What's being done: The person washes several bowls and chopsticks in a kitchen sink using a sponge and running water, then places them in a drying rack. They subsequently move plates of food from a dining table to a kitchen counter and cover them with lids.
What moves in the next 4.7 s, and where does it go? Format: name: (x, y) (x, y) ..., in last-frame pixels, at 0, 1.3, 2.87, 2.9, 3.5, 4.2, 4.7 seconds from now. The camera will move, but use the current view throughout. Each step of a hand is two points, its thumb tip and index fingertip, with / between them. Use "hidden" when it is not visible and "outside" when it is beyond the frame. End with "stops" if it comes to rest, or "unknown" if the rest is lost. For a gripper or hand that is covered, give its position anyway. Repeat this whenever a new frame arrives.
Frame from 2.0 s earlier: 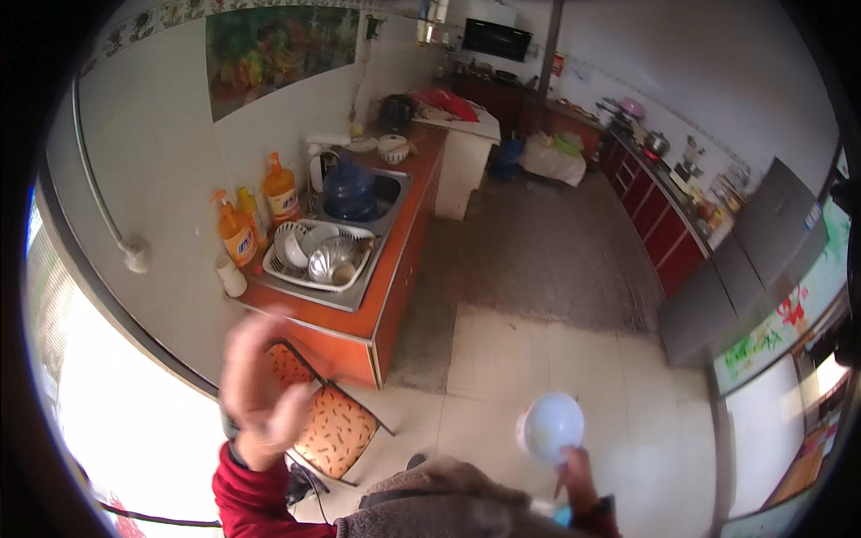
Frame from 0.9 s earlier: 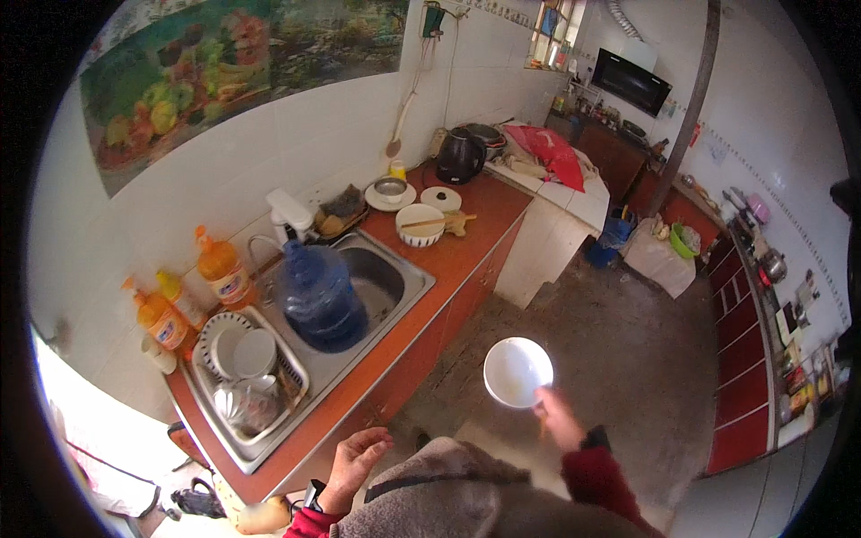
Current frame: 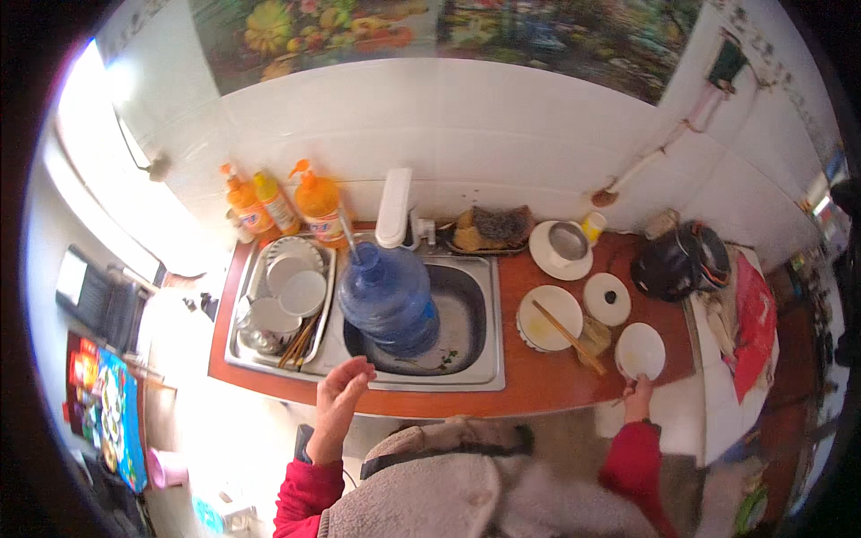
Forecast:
large blue water jug: (389, 300) (389, 300) (384, 315) (383, 317) (400, 323) (413, 315) (414, 317)
thin metal gooseneck faucet: (346, 226) (347, 229) (323, 212) (323, 212) (331, 217) stops
left hand: (362, 376)/(365, 360) (347, 256)/(346, 251) (327, 235)/(337, 236) (327, 235)/(337, 236) (362, 270)/(358, 254) (362, 264)/(368, 248) (359, 262)/(370, 254)
right hand: (640, 372)/(636, 372) (457, 319)/(458, 303) (417, 339)/(416, 331) (418, 342)/(417, 334) (434, 350)/(435, 336) (448, 344)/(445, 338) (448, 346)/(446, 339)

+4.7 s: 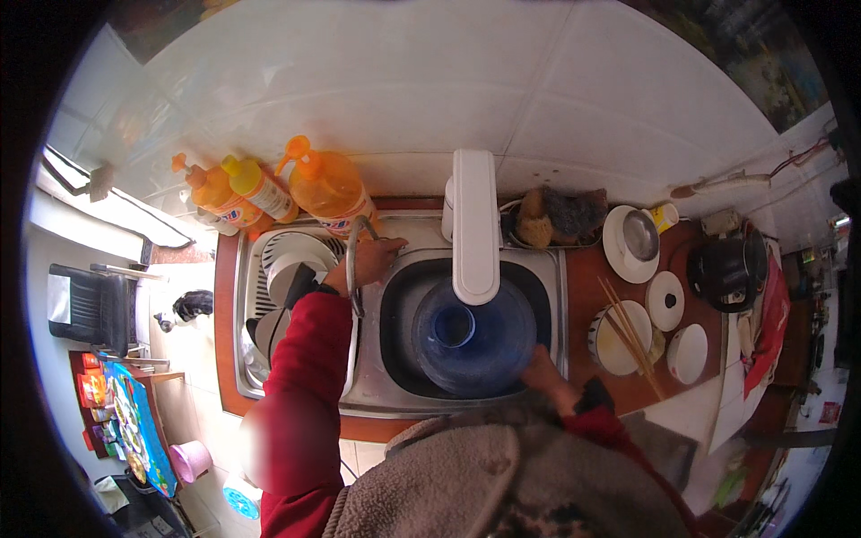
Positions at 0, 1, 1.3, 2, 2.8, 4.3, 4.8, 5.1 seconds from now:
white bowl with red flower print: (687, 354) (687, 354) (687, 354) (687, 354) (687, 354) (446, 345) (434, 321) (441, 316)
large blue water jug: (472, 336) (535, 439) (710, 479) (756, 424) (756, 346) (746, 348) stops
left hand: (390, 256)/(403, 241) (296, 262)/(285, 236) (289, 263)/(272, 242) (338, 322)/(316, 304) (379, 456)/(344, 434) (431, 402)/(431, 367) (420, 356)/(421, 332) (429, 345)/(427, 324)
right hand: (508, 360)/(503, 350) (544, 437)/(542, 415) (668, 478)/(674, 464) (731, 437)/(736, 431) (738, 363)/(743, 358) (513, 342)/(503, 337) (489, 236)/(483, 246) (497, 244)/(498, 242)

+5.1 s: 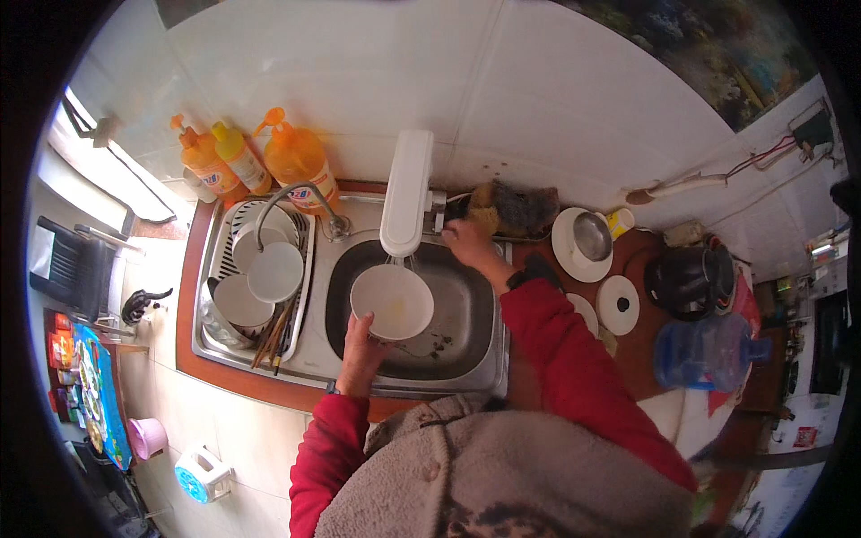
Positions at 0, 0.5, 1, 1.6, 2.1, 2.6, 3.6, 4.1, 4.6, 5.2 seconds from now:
white bowl with red flower print: (391, 303) (394, 293) (391, 299) (384, 300) (388, 314) (377, 303) (377, 316) (409, 336) (393, 304) (397, 333)
yellow-brown dish sponge: (482, 208) (499, 192) (459, 261) (410, 305) (412, 274) (410, 292) (420, 282) (397, 297) (402, 317) (410, 312)
left hand: (369, 315)/(371, 299) (374, 306)/(372, 287) (371, 311)/(368, 294) (377, 310)/(364, 297) (373, 314)/(364, 298) (364, 301)/(359, 287) (363, 307)/(356, 292) (382, 325)/(395, 310) (370, 305)/(365, 277) (387, 322)/(388, 298)
right hand: (445, 233)/(448, 231) (505, 199)/(511, 185) (437, 233)/(447, 219) (388, 298)/(386, 277) (411, 317)/(396, 310) (400, 333)/(383, 316) (428, 283)/(419, 268) (407, 304)/(390, 278) (408, 296)/(415, 293) (398, 295)/(395, 288)

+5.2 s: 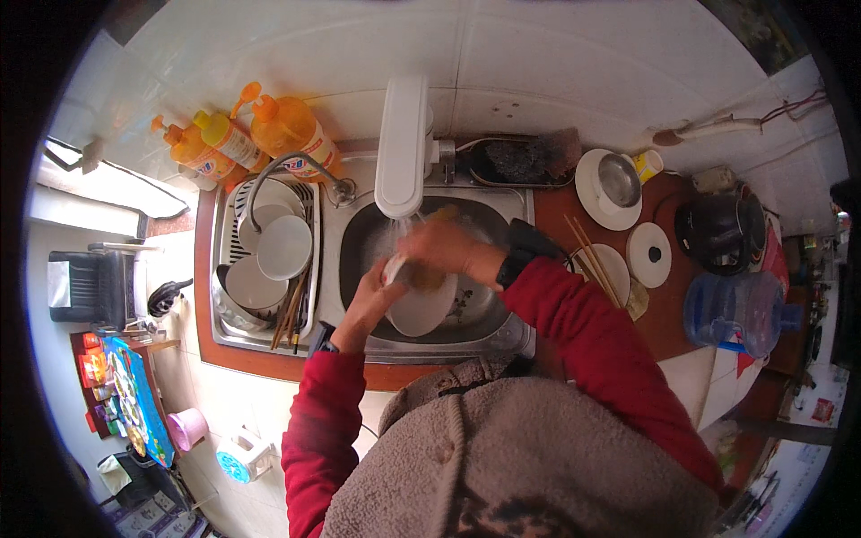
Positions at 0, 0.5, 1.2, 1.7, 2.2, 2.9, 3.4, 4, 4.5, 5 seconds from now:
white bowl with red flower print: (418, 293) (419, 261) (425, 281) (423, 285) (421, 276) (446, 256) (422, 280) (423, 257) (428, 261) (413, 263)
yellow-brown dish sponge: (428, 273) (424, 278) (412, 266) (416, 276) (423, 271) hidden hidden hidden (472, 260) (386, 287)
left hand: (402, 287)/(402, 260) (401, 266)/(386, 236) (396, 286)/(410, 274) (396, 281)/(390, 250) (408, 291)/(391, 252) (440, 268)/(402, 240) (428, 285)/(415, 264) (424, 273)/(387, 242) (419, 303)/(419, 300) (417, 287)/(426, 294)
right hand: (413, 256)/(410, 249) (428, 262)/(432, 264) (422, 314)/(411, 289) (416, 263)/(409, 237) (431, 267)/(425, 253) (455, 279)/(451, 270) (419, 269)/(414, 258) (470, 289)/(461, 272) (485, 253)/(482, 259) (412, 296)/(402, 282)

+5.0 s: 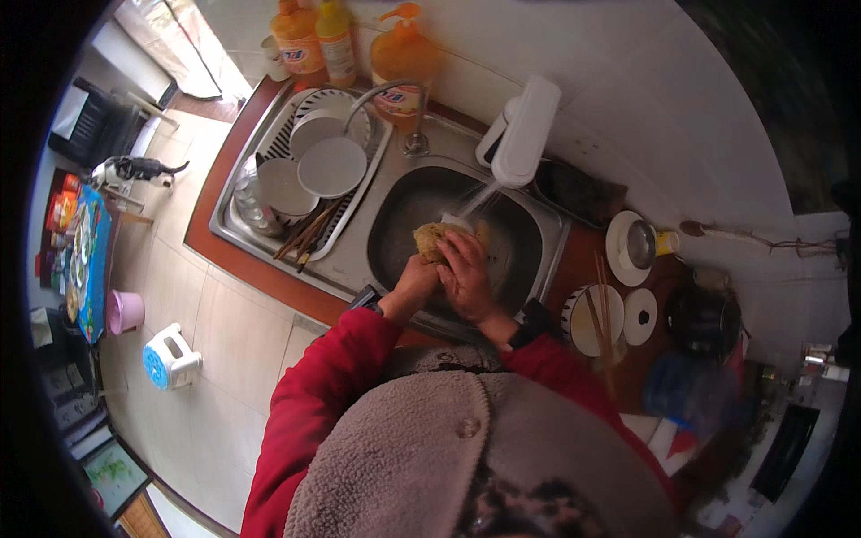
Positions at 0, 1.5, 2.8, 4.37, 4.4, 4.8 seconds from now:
white bowl with red flower print: (455, 231) (463, 242) (327, 121) (330, 140) stops
bunch of wooden chopsticks: (601, 323) (601, 323) (601, 323) (423, 248) (421, 247) (425, 233)
yellow-brown dish sponge: (432, 241) (485, 284) (506, 304) (471, 251) (465, 251) (457, 274)
left hand: (449, 254)/(452, 265) (456, 263)/(446, 273) (316, 123)/(326, 121) (420, 280)/(425, 285) (418, 279)/(422, 284) (423, 267)/(424, 269)
right hand: (452, 259)/(449, 242) (481, 216)/(477, 216) (512, 314)/(526, 292) (452, 253)/(456, 251) (460, 252)/(468, 246) (456, 268)/(455, 267)

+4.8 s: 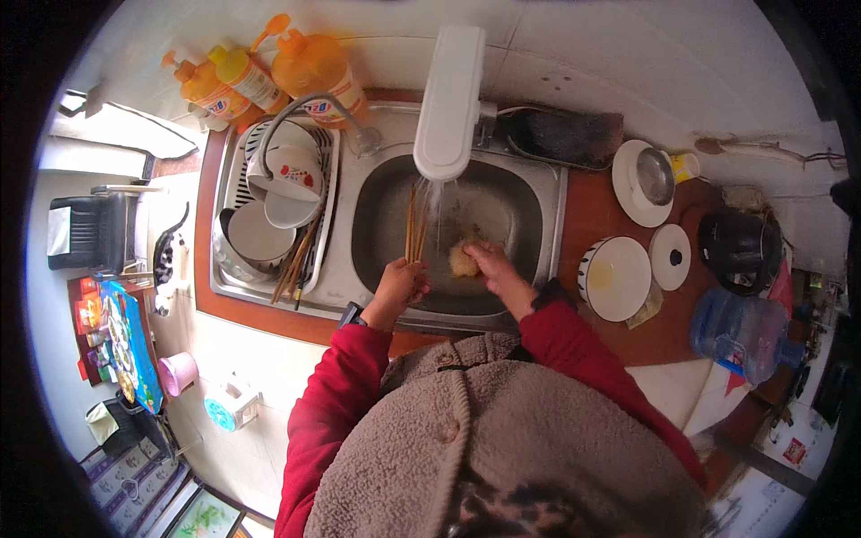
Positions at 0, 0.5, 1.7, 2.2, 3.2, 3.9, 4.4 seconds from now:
white bowl with black stripes: (615, 278) (615, 278) (615, 278) (615, 278) (615, 280) (600, 268) (473, 261)
bunch of wooden chopsticks: (416, 229) (435, 260) (443, 236) (409, 230) (424, 229) (305, 274) (309, 258)
yellow-brown dish sponge: (464, 258) (449, 217) (424, 262) (457, 241) (557, 306) (588, 322) (510, 305)
left hand: (421, 265)/(425, 266) (419, 299)/(413, 305) (429, 280)/(431, 268) (402, 271)/(413, 280) (407, 277)/(412, 292) (293, 326)/(292, 333) (307, 291)/(281, 275)
right hand: (461, 254)/(462, 251) (453, 197)/(455, 191) (422, 238)/(421, 241) (462, 215)/(453, 222) (578, 283)/(562, 279) (595, 297)/(589, 291) (507, 274)/(495, 277)

